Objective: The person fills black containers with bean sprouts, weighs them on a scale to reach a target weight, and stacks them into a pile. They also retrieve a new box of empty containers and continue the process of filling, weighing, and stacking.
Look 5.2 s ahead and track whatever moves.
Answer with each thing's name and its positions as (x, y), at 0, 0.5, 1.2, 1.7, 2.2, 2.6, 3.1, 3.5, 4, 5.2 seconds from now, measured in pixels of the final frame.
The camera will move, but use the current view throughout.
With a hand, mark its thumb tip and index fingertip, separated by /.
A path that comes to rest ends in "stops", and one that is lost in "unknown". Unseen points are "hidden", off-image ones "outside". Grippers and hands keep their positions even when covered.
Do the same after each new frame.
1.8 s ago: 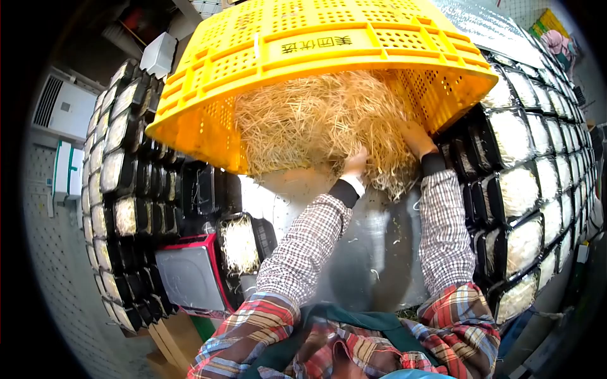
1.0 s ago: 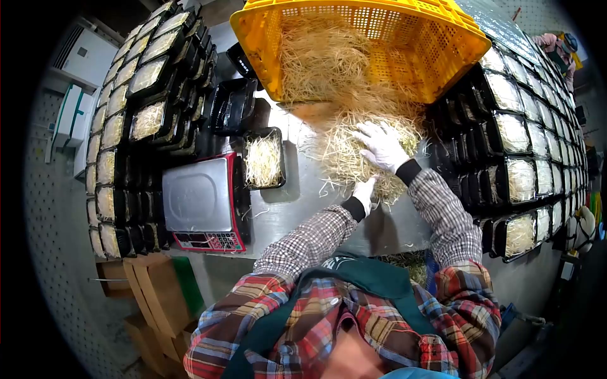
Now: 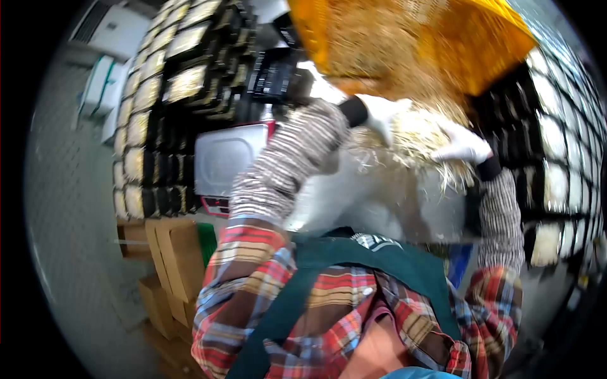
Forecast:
black tray full of bean sprouts: (306, 128) (306, 128) (306, 128) (306, 128) (306, 128) (306, 128) (311, 129) (309, 129) (318, 131) (249, 162)
heap of loose bean sprouts: (417, 135) (411, 141) (412, 154) (403, 153) (407, 155) (391, 154) (391, 150) (392, 152) (394, 154) (357, 154)
left hand: (388, 148)/(408, 107) (381, 163)/(383, 143) (378, 164)/(377, 157) (383, 173)/(383, 142) (375, 163)/(375, 153) (323, 141)/(325, 130) (306, 101)/(308, 96) (309, 99)/(308, 97) (290, 103)/(287, 103) (220, 167)/(222, 157)
right hand: (434, 157)/(424, 118) (414, 170)/(410, 144) (440, 170)/(437, 162) (392, 172)/(391, 146) (444, 164)/(443, 152) (387, 181)/(394, 133) (374, 174)/(375, 139) (384, 171)/(386, 135) (393, 169)/(396, 135) (239, 164)/(233, 153)

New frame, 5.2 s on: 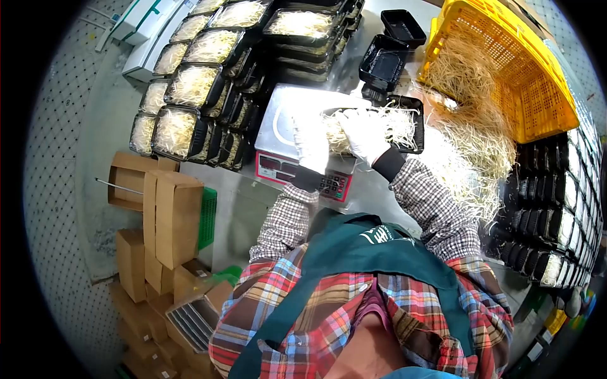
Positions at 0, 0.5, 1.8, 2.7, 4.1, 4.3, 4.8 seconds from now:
black tray full of bean sprouts: (347, 132) (351, 129) (335, 130) (336, 130) (347, 129) (345, 129) (339, 128)
left hand: (328, 124)/(328, 115) (348, 123)/(349, 112) (337, 113)/(309, 79) (317, 127)/(328, 103) (349, 135)/(349, 107) (351, 140)/(350, 109) (336, 142)/(333, 108)
right hand: (343, 130)/(339, 115) (377, 124)/(380, 121) (371, 115)/(364, 106) (433, 101)/(430, 96) (408, 137)/(399, 96) (361, 147)/(349, 102) (364, 134)/(350, 104)

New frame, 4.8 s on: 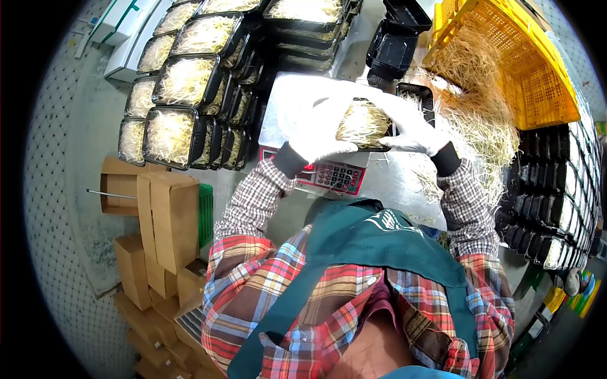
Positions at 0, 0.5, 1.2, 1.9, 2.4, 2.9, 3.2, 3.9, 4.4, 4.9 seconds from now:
black tray full of bean sprouts: (358, 123) (353, 123) (352, 127) (346, 135) (348, 127) (344, 132) (344, 132) (349, 132) (347, 134) (342, 133)
clear plastic lid: hidden hidden hidden hidden hidden (288, 93) (337, 175) (349, 132) (347, 134) (342, 132)
left hand: (354, 138)/(350, 100) (357, 123)/(354, 110) (327, 133)/(304, 89) (351, 154)/(343, 115) (356, 145)/(346, 100) (281, 90)/(285, 78) (321, 140)/(322, 111) (344, 123)/(341, 99) (344, 126)/(338, 103) (312, 105)/(317, 104)
right hand: (384, 129)/(370, 97) (352, 116)/(356, 111) (406, 106)/(407, 90) (364, 97)/(359, 81) (436, 72)/(445, 72) (451, 62)/(444, 52) (409, 155)/(396, 130) (380, 111)/(381, 104) (375, 125)/(385, 120) (374, 134)/(380, 130)

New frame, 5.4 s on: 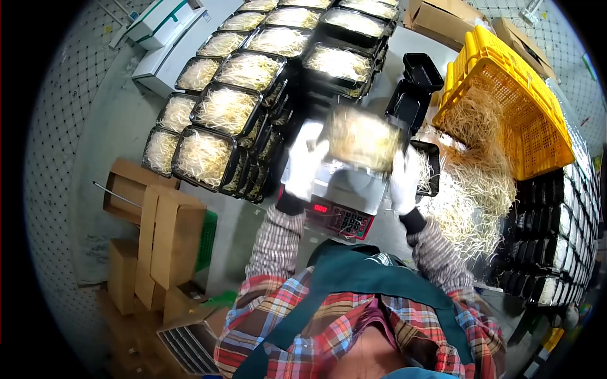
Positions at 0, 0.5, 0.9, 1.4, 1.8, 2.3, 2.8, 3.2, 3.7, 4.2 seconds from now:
black tray full of bean sprouts: (361, 138) (342, 51) (342, 51) (342, 51) (342, 51) (342, 51) (350, 48) (359, 37) (371, 23) (375, 6)
clear plastic lid: (361, 137) (342, 50) (342, 50) (342, 50) (342, 50) (342, 50) (350, 47) (359, 37) (371, 23) (375, 6)
stack of lidded sprout trays: (336, 81) (336, 81) (336, 81) (336, 81) (336, 81) (336, 81) (346, 76) (357, 62) (365, 45) (374, 19)
stack of lidded sprout trays: (353, 26) (353, 26) (353, 26) (353, 26) (353, 26) (353, 26) (363, 24) (371, 14) (380, 5) (378, 5)
stack of lidded sprout trays: (368, 8) (368, 8) (368, 8) (368, 8) (368, 8) (362, 9) (370, 8) outside outside outside
left hand: (326, 144)/(322, 136) (334, 97)/(320, 89) (314, 96)/(326, 96) (306, 93)/(327, 87) (310, 96)/(332, 90) (319, 91)/(340, 85) (318, 86)/(339, 77) (328, 80)/(338, 74) (336, 63)/(348, 57) (378, 25)/(363, 14)
right hand: (398, 153)/(401, 142) (374, 57)/(370, 59) (408, 68)/(403, 69) (385, 51)/(368, 52) (399, 43)/(392, 49) (353, 5)/outside (364, 2)/outside outside outside outside

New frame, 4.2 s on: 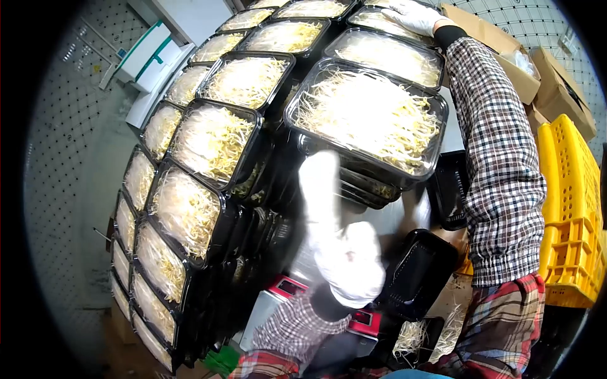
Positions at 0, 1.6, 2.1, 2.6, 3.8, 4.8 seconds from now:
black tray full of bean sprouts: (367, 117) hidden (335, 96) (348, 63) (348, 63) hidden
empty black plastic tray: (417, 273) (417, 273) (417, 273) (417, 273) (417, 273) (412, 240)
clear plastic lid: (367, 116) hidden (337, 95) (348, 63) (348, 63) hidden
stack of lidded sprout trays: (358, 175) hidden (404, 144) (350, 132) (350, 132) hidden
stack of lidded sprout trays: (389, 57) hidden (391, 13) (381, 30) (381, 30) hidden
stack of lidded sprout trays: (391, 23) hidden hidden hidden (383, 4) hidden

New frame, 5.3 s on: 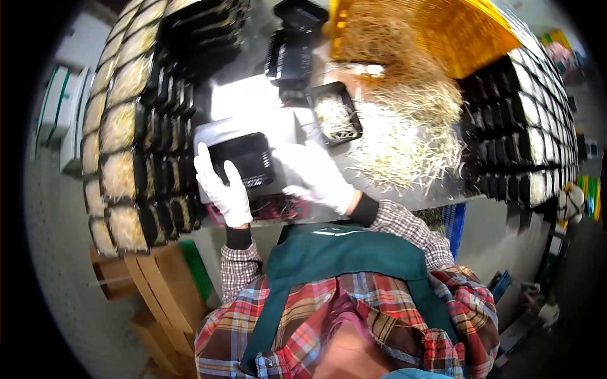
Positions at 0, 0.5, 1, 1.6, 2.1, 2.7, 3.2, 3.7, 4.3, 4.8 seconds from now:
empty black plastic tray: (241, 162) (210, 181) stops
heap of loose bean sprouts: (406, 140) (406, 140) (395, 126) (436, 123) (392, 148) (386, 151) (382, 153) (395, 151) (379, 151) (386, 150)
left hand: (228, 161)/(207, 145) (412, 106)/(427, 78) (414, 83)/(431, 58) (438, 61)/(456, 46) (391, 150)/(404, 117) (383, 148)/(391, 130) (376, 147)/(377, 141) (372, 153)/(377, 141) (376, 162)/(378, 135) (383, 161)/(392, 146)
right hand: (292, 187)/(283, 152) (431, 124)/(452, 95) (425, 101)/(431, 72) (472, 82)/(476, 67) (436, 160)/(447, 127) (417, 163)/(421, 135) (417, 153)/(410, 138) (447, 152)/(446, 138) (401, 160)/(402, 131) (423, 153)/(419, 149)

